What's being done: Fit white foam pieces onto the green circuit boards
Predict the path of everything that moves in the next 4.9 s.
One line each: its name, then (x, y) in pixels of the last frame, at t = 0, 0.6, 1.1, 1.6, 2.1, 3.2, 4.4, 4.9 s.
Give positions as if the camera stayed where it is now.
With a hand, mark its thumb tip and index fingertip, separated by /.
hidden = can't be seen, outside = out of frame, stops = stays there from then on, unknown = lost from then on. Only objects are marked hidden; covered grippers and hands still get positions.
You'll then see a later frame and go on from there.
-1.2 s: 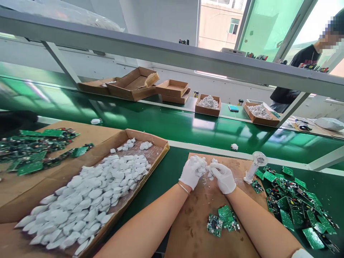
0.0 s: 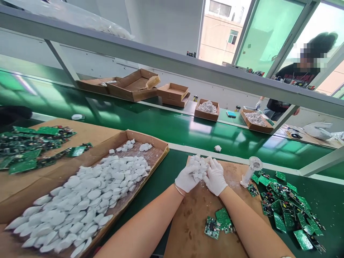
handful of white foam pieces: (199, 168) (203, 171) (202, 171) (187, 162) (185, 161) (211, 179) (208, 180) (208, 179)
small white foam clump: (209, 167) (215, 174) (214, 174) (224, 167) hidden hidden (222, 184) (223, 181)
left hand: (198, 167)/(198, 160) (209, 179)/(204, 162) (208, 177)/(205, 165) (186, 160)/(185, 158) (184, 158)/(184, 155) (213, 183)/(210, 167) (214, 193)/(211, 171) (214, 191)/(212, 174)
right hand: (202, 175)/(204, 166) (206, 181)/(207, 168) (208, 178)/(208, 168) (231, 158)/(224, 163) (211, 162)/(212, 164) (216, 184)/(215, 177) (213, 187)/(214, 181) (215, 185)/(215, 186)

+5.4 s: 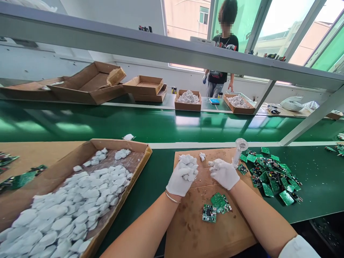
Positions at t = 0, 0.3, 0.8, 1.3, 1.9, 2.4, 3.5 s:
handful of white foam pieces: (188, 165) (184, 163) (187, 165) (199, 171) (196, 171) (184, 164) (199, 170)
small white foam clump: (213, 166) (215, 162) (219, 161) (217, 159) (212, 163) (214, 160) (211, 169)
left hand: (192, 171)/(190, 162) (185, 166)/(183, 157) (190, 168)/(189, 159) (205, 181)/(203, 167) (200, 178)/(197, 163) (185, 166)/(181, 156) (200, 175)/(200, 168)
right hand: (215, 167)/(217, 166) (219, 156)/(221, 162) (217, 154)/(220, 153) (211, 164)/(211, 154) (216, 159)/(214, 154) (217, 159)/(218, 154) (210, 166)/(208, 165)

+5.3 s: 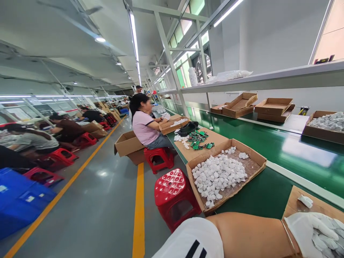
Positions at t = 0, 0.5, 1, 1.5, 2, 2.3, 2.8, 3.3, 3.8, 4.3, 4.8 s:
handful of white foam pieces: hidden hidden (313, 207) (335, 224) outside outside outside (333, 235) (316, 217) outside outside

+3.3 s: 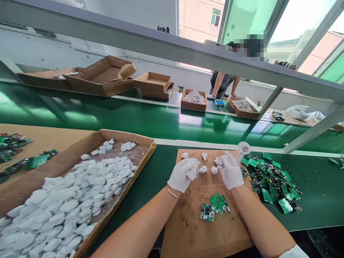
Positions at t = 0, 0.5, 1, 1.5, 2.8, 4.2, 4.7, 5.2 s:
handful of white foam pieces: (192, 170) (186, 165) (196, 170) (201, 174) (185, 162) (202, 175) (184, 164) (186, 163)
small white foam clump: (219, 161) (222, 156) (224, 169) (222, 170) (232, 168) (211, 173) (224, 167) (212, 172)
left hand: (196, 162)/(190, 170) (188, 157)/(187, 158) (197, 164)/(199, 163) (204, 185)/(204, 170) (186, 158)/(179, 162) (208, 183)/(205, 172) (185, 162)/(181, 162) (186, 158)/(184, 160)
right hand: (223, 159)/(224, 153) (225, 157)/(223, 154) (224, 171)/(224, 172) (214, 171)/(213, 166) (231, 157)/(232, 155) (210, 173)/(208, 168) (225, 159)/(225, 157) (209, 172)/(210, 167)

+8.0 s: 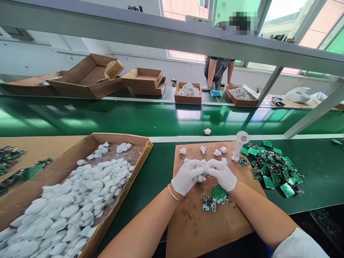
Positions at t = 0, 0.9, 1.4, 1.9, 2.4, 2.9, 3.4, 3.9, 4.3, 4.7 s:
handful of white foam pieces: (200, 172) (184, 162) (183, 160) (177, 154) (179, 161) (196, 170) (195, 167) (196, 168) (199, 170) (189, 158)
small white foam clump: hidden hidden (218, 164) (209, 158) hidden hidden hidden (212, 167) (214, 163) (215, 159)
left hand: (206, 169)/(205, 168) (189, 156)/(183, 156) (185, 154)/(179, 157) (176, 147)/(172, 151) (178, 150)/(181, 145) (206, 179)/(204, 163) (204, 174)/(197, 158) (205, 175)/(201, 162) (207, 175)/(204, 166) (195, 162)/(193, 159)

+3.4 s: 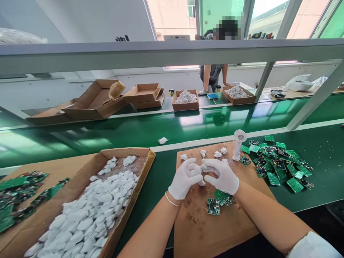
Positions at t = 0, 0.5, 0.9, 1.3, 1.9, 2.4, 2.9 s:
handful of white foam pieces: (195, 171) (195, 172) (197, 173) (186, 163) hidden hidden hidden
small white foam clump: hidden (211, 169) (212, 165) (212, 161) (225, 156) (227, 157) hidden
left hand: (203, 177)/(196, 162) (204, 178)/(200, 166) (205, 177)/(203, 169) (192, 166)/(190, 163) (175, 153)/(174, 149) (185, 157)/(178, 149) (199, 152)/(197, 148)
right hand: (207, 178)/(202, 164) (205, 176)/(203, 163) (207, 170)/(207, 160) (210, 164)/(215, 163) (227, 146)/(225, 150) (218, 160)/(218, 159) (216, 186)/(214, 178)

